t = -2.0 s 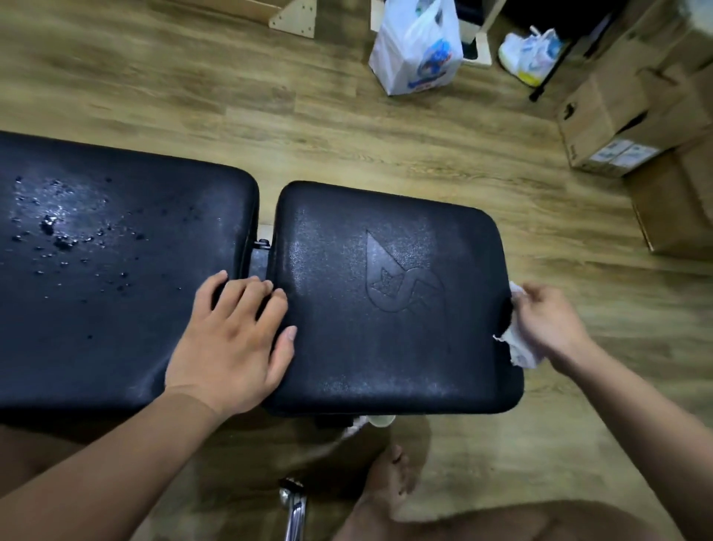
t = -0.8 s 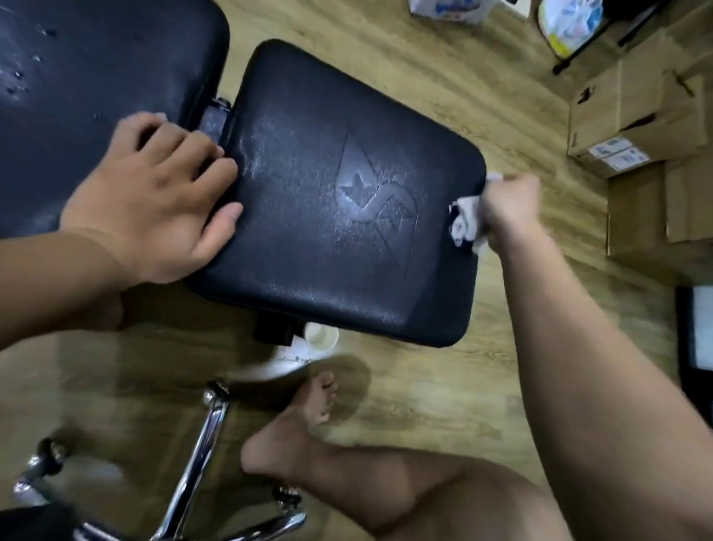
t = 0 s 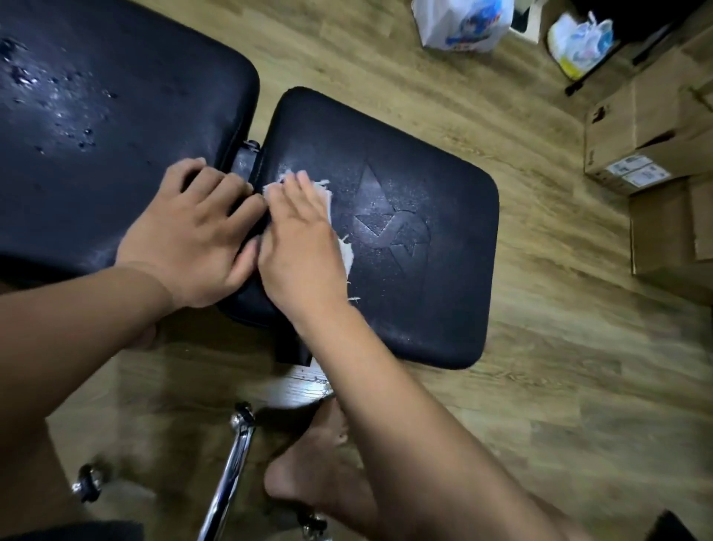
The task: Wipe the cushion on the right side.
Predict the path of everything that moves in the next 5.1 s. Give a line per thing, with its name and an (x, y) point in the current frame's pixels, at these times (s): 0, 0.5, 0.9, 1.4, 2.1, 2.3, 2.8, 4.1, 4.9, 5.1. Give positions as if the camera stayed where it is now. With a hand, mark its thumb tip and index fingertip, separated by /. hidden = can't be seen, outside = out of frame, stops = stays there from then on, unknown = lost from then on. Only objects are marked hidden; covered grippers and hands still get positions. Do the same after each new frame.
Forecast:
small white cloth: (326, 218) (385, 268) (308, 133) (494, 267) (463, 313) (321, 303) (494, 325) (416, 332) (337, 292) (360, 311)
right hand: (283, 221)/(281, 195) (355, 282)/(358, 254) (288, 126)/(283, 112) (501, 247)/(482, 260) (467, 320)/(477, 296) (317, 299)/(329, 266) (508, 335)/(508, 318) (368, 359)/(407, 326) (319, 337)/(337, 280) (371, 362)/(376, 304)

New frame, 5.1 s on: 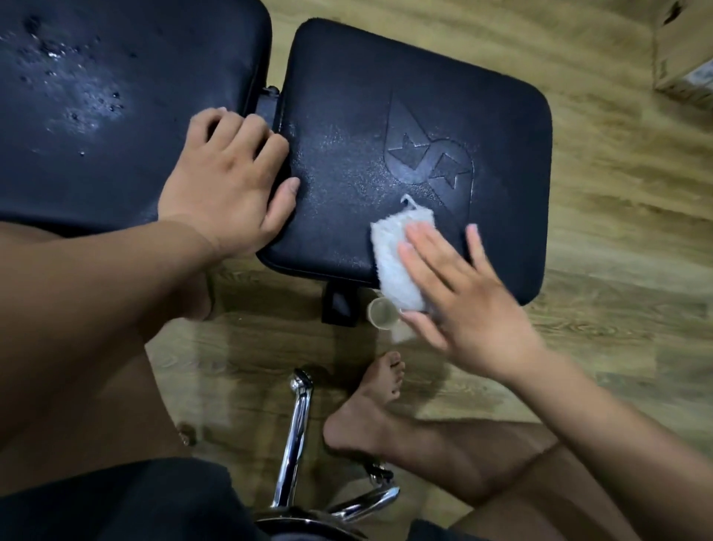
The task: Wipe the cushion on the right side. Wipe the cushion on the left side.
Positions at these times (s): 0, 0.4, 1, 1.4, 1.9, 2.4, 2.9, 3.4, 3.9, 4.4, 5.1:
small white cloth: (399, 254) (325, 255) (395, 271) (448, 278) (563, 193) (335, 368) (253, 229) (71, 386) outside outside outside
left hand: (289, 172)/(261, 142) (287, 167)/(261, 141) (284, 165)/(261, 144) (282, 165)/(259, 143) (288, 166)/(264, 146) (285, 169)/(265, 149) (131, 110)/(144, 108) (35, 437)/(51, 374) outside outside outside
right hand: (416, 305)/(416, 245) (342, 273)/(323, 240) (395, 288)/(381, 254) (472, 296)/(459, 267) (547, 205)/(536, 196) (353, 363)/(335, 336) (261, 276)/(245, 259) (60, 402)/(76, 350) outside outside outside

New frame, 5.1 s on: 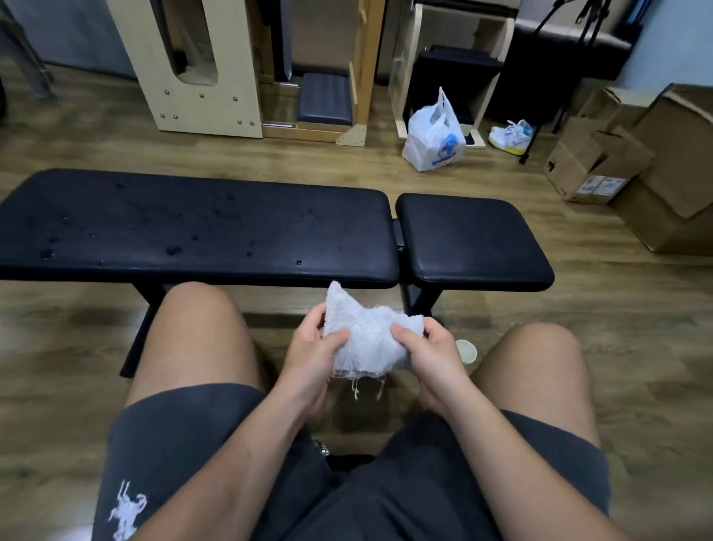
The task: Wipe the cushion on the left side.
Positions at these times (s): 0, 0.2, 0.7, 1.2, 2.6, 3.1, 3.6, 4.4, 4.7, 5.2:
small white cloth: (370, 335) (373, 335) (387, 270) (391, 272) hidden (401, 273) (386, 295) (407, 218) (401, 197) (392, 185)
left hand: (347, 332)/(347, 304) (347, 339)/(351, 310) (364, 266)/(366, 234) (395, 255)/(401, 253) unknown
right hand: (393, 327)/(392, 326) (397, 329)/(404, 327) (408, 273)/(420, 269) (394, 281)/(394, 272) unknown

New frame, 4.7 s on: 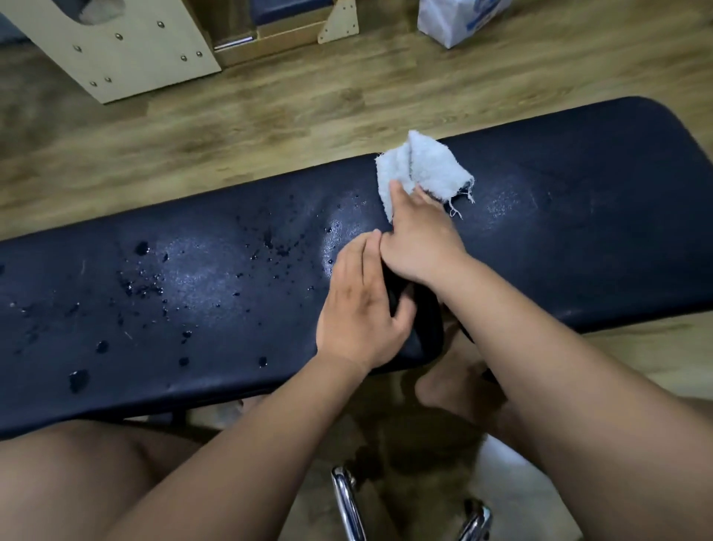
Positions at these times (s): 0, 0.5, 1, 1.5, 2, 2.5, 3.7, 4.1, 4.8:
small white cloth: (421, 170) (401, 140) (387, 157) (259, 118) (354, 109) (356, 173) (390, 325) (378, 333) (320, 164)
left hand: (406, 289)/(375, 238) (407, 288)/(384, 247) (406, 289)/(390, 253) (409, 290)/(393, 255) (408, 291)/(394, 257) (407, 291)/(393, 261) (302, 438)/(278, 373) (287, 453)/(251, 377) (277, 423)/(256, 357)
right hand: (388, 229)/(399, 193) (382, 172)/(380, 151) (370, 177)/(385, 180) (281, 90)/(273, 25) (331, 40)/(323, 53) (332, 206)/(346, 162) (373, 396)/(379, 325) (350, 381)/(360, 316) (318, 179)/(337, 153)

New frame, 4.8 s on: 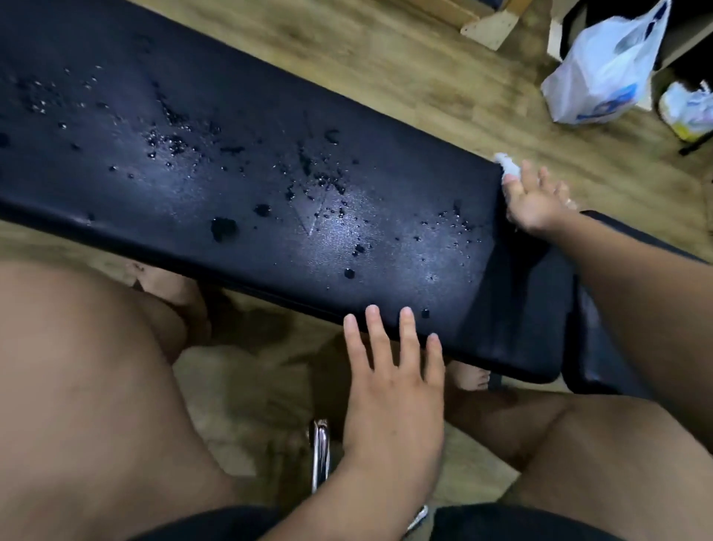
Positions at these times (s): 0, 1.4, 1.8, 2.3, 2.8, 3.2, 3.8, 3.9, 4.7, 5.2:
small white cloth: (509, 167) (540, 195) (524, 310) (458, 436) (467, 389) (485, 298) (499, 183) (499, 178) (469, 246) (477, 175)
left hand: (431, 380)/(442, 314) (400, 386)/(410, 319) (411, 380)/(426, 314) (473, 365)/(475, 403) (432, 316)/(440, 301) (416, 373)/(424, 319) (415, 374)/(430, 312) (412, 370)/(430, 308) (391, 326)/(379, 233) (369, 321)/(355, 233)
right hand: (507, 181)/(523, 167) (499, 201)/(517, 180) (484, 340)/(490, 315) (523, 406)/(478, 379) (528, 364)/(521, 355) (465, 308)/(486, 274) (462, 181)/(482, 158) (464, 175)/(482, 153) (425, 245)/(452, 212) (435, 176)/(454, 152)

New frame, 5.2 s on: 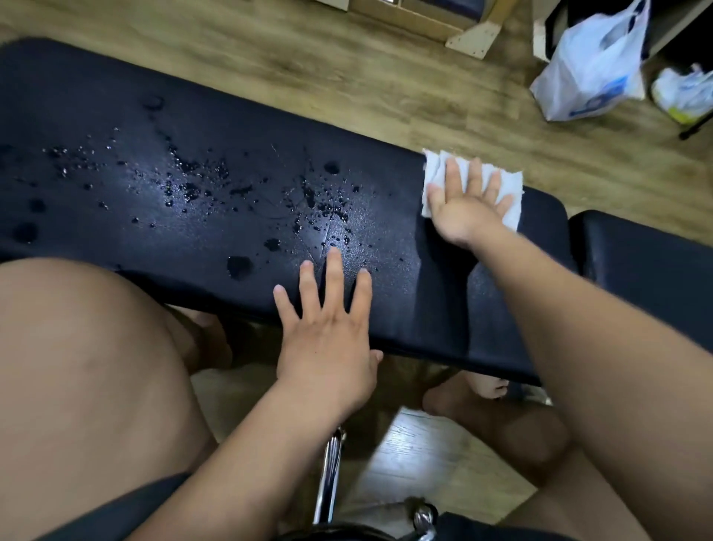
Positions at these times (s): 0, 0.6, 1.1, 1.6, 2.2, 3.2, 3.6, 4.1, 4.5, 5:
small white cloth: (472, 190) (442, 268) (455, 208) (558, 330) (536, 321) (428, 194) (542, 210) (477, 322) (526, 317) (542, 220)
left hand: (382, 340)/(361, 258) (389, 349)/(353, 265) (389, 350)/(354, 268) (382, 358)/(354, 273) (384, 352)/(354, 272) (379, 351)/(354, 269) (388, 348)/(356, 268) (385, 356)/(360, 278) (379, 363)/(360, 283) (393, 373)/(356, 283)
right hand: (432, 194)/(449, 169) (397, 260)/(418, 223) (415, 211)/(430, 179) (527, 332)/(539, 304) (517, 332)/(528, 299) (400, 193)/(409, 162) (529, 213)/(543, 196) (443, 338)/(453, 293) (515, 328)/(529, 294) (538, 220)/(552, 203)

